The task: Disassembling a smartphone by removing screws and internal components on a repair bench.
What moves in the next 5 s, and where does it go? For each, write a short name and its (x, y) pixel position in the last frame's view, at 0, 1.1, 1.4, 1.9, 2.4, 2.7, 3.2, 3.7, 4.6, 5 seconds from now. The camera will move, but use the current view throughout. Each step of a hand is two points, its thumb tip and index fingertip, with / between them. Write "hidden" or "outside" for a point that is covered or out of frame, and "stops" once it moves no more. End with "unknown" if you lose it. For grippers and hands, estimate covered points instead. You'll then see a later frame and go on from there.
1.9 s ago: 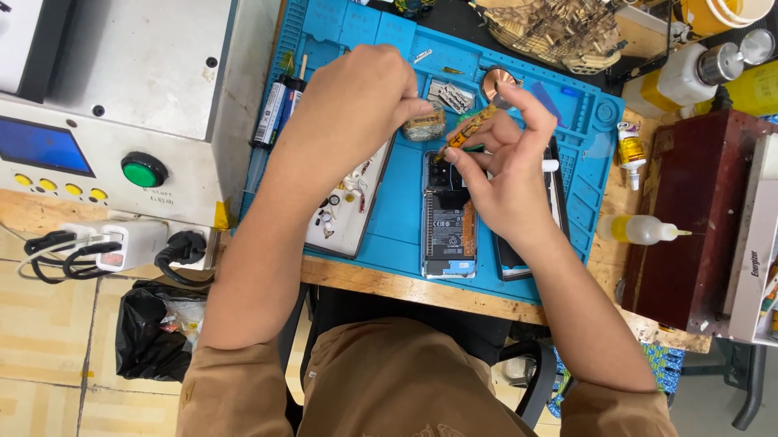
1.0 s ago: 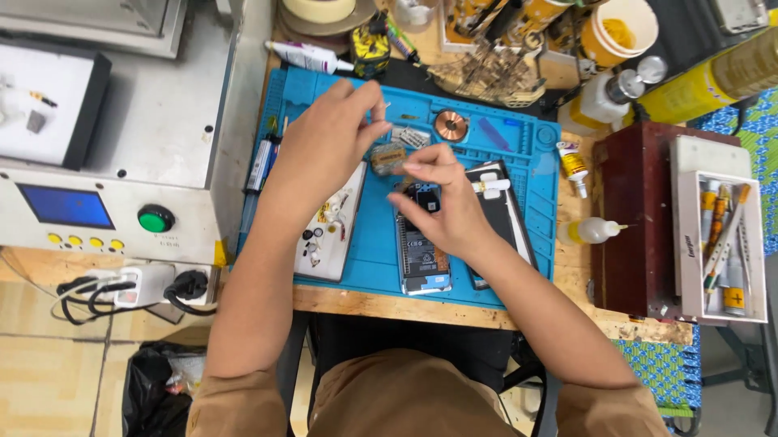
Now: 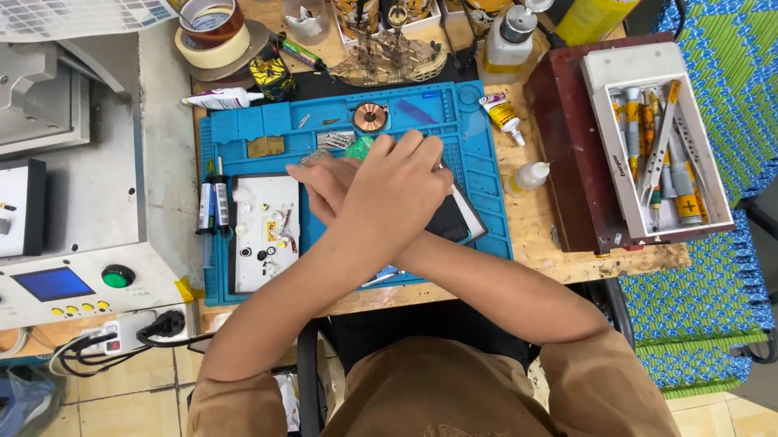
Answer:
yellow precision screwdriver: hidden (327, 171) (309, 175) (307, 175) (312, 170) (316, 165) (410, 88) (497, 218) (417, 258) (396, 268)
left hand: (438, 156)/(424, 182) (250, 148)/(293, 114) (241, 144)/(288, 112) (242, 146)/(294, 128) (263, 151)/(288, 154) (299, 195)/(305, 177) (344, 191)/(342, 189) (383, 206)/(393, 184) (389, 281)/(360, 253) (389, 281)/(361, 251)
right hand: (300, 181)/(287, 171) (316, 180)/(299, 158) (313, 180)/(293, 159) (318, 178)/(296, 158) (320, 187)/(298, 153) (327, 175)/(313, 135) (382, 121)/(433, 70) (468, 225)/(542, 194) (409, 261)/(436, 243) (386, 270)/(398, 264)

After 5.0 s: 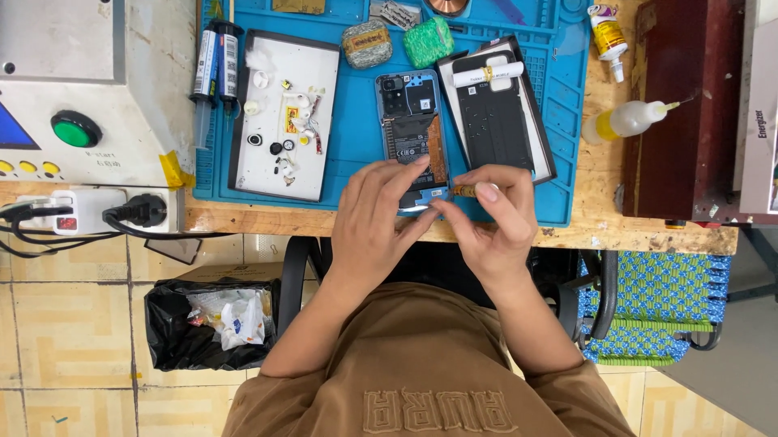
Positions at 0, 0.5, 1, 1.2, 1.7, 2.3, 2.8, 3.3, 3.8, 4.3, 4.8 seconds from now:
yellow precision screwdriver: (468, 191) (468, 188) hidden hidden hidden (492, 190) (483, 181) (500, 171) (509, 174) (494, 174) (487, 179)
left hand: (436, 207)/(424, 161) (457, 221)/(454, 150) (488, 213)/(511, 175) (491, 199)/(492, 185) (502, 220)/(508, 175) (471, 248)/(485, 183) (442, 245)/(467, 184) (450, 200)/(447, 166) (445, 203)/(446, 183) (433, 198)/(435, 175) (413, 184)/(422, 184)
right hand: (444, 191)/(483, 183) (465, 225)/(475, 172) (477, 232)/(470, 185) (467, 238)/(464, 192) (478, 235)/(473, 184) (501, 231)/(498, 180) (465, 188)/(497, 166) (485, 180)/(547, 144) (494, 181)/(569, 148) (481, 183)/(537, 152) (476, 188)/(530, 153)

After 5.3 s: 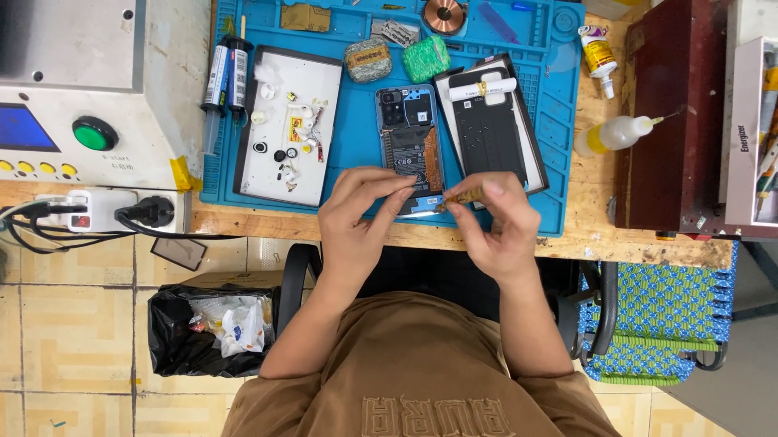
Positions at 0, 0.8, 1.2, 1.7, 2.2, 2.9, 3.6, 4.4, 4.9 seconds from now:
yellow precision screwdriver: (467, 195) (451, 212) (440, 214) (451, 198) (465, 210) (460, 207) (475, 188) (458, 197) (443, 203)
left hand: (407, 187)/(415, 182) (437, 113)/(436, 117) (399, 160)/(391, 191) (387, 176)/(378, 215) (445, 252)/(448, 191) (389, 231)/(432, 230) (421, 215)/(423, 194) (373, 199)/(384, 215) (407, 165)/(415, 161)
right hand: (454, 204)/(484, 181) (438, 219)/(454, 210) (426, 220)/(446, 218) (445, 212)/(458, 200) (487, 258)/(470, 206) (469, 243)/(466, 202) (456, 197)/(505, 161) (440, 207)/(483, 174) (422, 211)/(446, 193)

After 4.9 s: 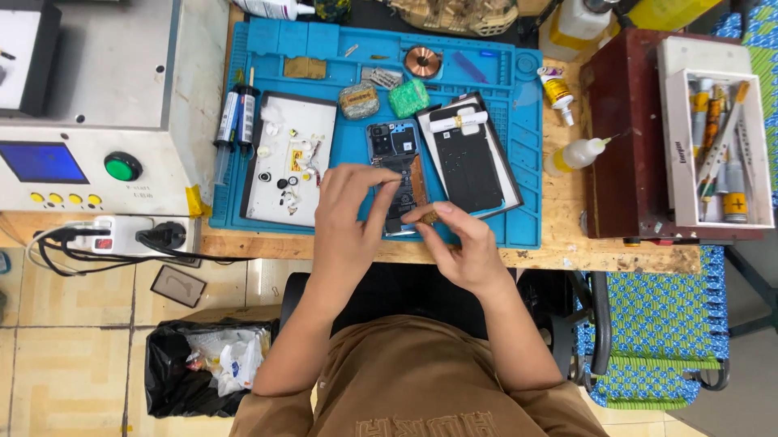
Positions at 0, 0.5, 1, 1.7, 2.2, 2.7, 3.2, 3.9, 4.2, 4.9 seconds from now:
yellow precision screwdriver: (427, 217) (431, 222) (436, 226) (422, 240) (428, 221) (434, 220) (443, 204) (405, 213) (410, 221) hidden
left hand: (393, 185)/(400, 182) (474, 158)/(473, 159) (428, 238)/(462, 191) (440, 236)/(448, 226) (415, 268)/(409, 239) (414, 245)/(402, 214) (394, 230)/(395, 227) (380, 181)/(382, 179) (463, 157)/(466, 159) (404, 243)/(426, 178)
right hand: (410, 226)/(428, 207) (413, 240)/(432, 225) (433, 245)/(441, 216) (432, 261)/(429, 244) (427, 234)/(438, 212) (422, 229)/(448, 201) (435, 216)/(476, 182) (396, 223)/(400, 215) (400, 222)/(408, 210) (421, 241)/(422, 202)

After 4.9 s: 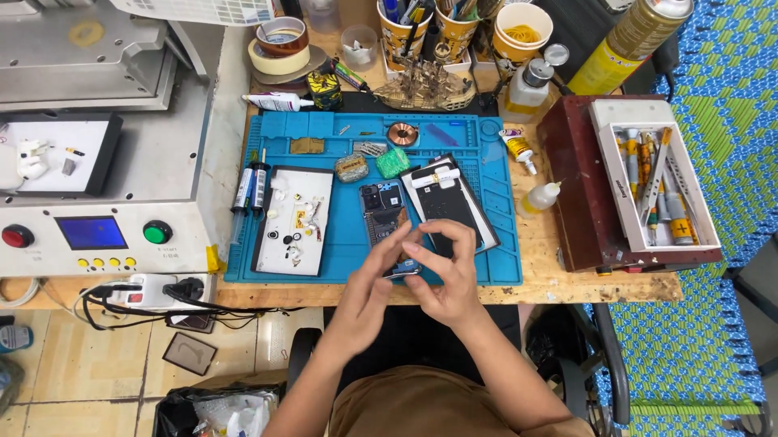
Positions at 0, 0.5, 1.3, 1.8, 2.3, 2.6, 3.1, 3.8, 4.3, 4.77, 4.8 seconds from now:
yellow precision screwdriver: hidden hidden (402, 264) (423, 254) (413, 254) (406, 264) (392, 265) (393, 261) hidden hidden hidden
left hand: (386, 276)/(406, 224) (385, 317)/(365, 268) (364, 301)/(364, 264) (398, 274)/(394, 265) (354, 262)/(362, 274) (349, 253)/(353, 263) (405, 194)/(407, 195) (405, 211)/(417, 194) (416, 271)/(413, 269) (379, 309)/(388, 288) (378, 308)/(385, 284)
right hand: (407, 278)/(404, 244) (410, 286)/(401, 252) (395, 276)/(399, 256) (417, 261)/(448, 231) (404, 266)/(423, 233) (393, 274)/(405, 254) (389, 273)/(393, 260) (394, 272)/(395, 254) (413, 289)/(393, 274) (418, 293)/(403, 261) (418, 295)/(402, 262)

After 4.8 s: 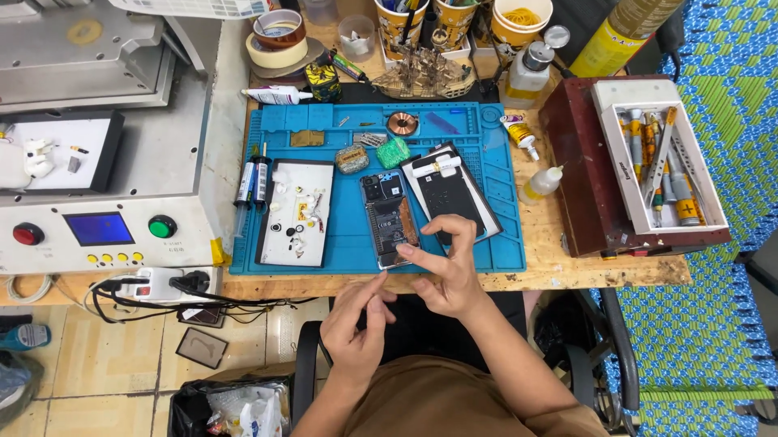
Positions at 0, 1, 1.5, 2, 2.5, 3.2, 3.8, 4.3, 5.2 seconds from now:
yellow precision screwdriver: hidden (398, 253) (426, 249) (394, 245) (382, 259) (384, 252) hidden hidden (384, 262)
left hand: (380, 295)/(386, 270) (376, 292)/(363, 265) (390, 270)/(388, 267) (353, 270)/(363, 266) (350, 235)/(347, 231) (429, 166)/(439, 168) (382, 270)/(400, 226) (388, 281)/(381, 242) (360, 276)/(358, 252)
right hand: (418, 281)/(402, 249) (391, 264)/(399, 241) (418, 256)/(451, 223) (389, 253)/(403, 223) (373, 264)/(380, 248) (375, 257)/(378, 245) (388, 291)/(376, 256) (396, 279)/(382, 245) (376, 273)/(382, 251)

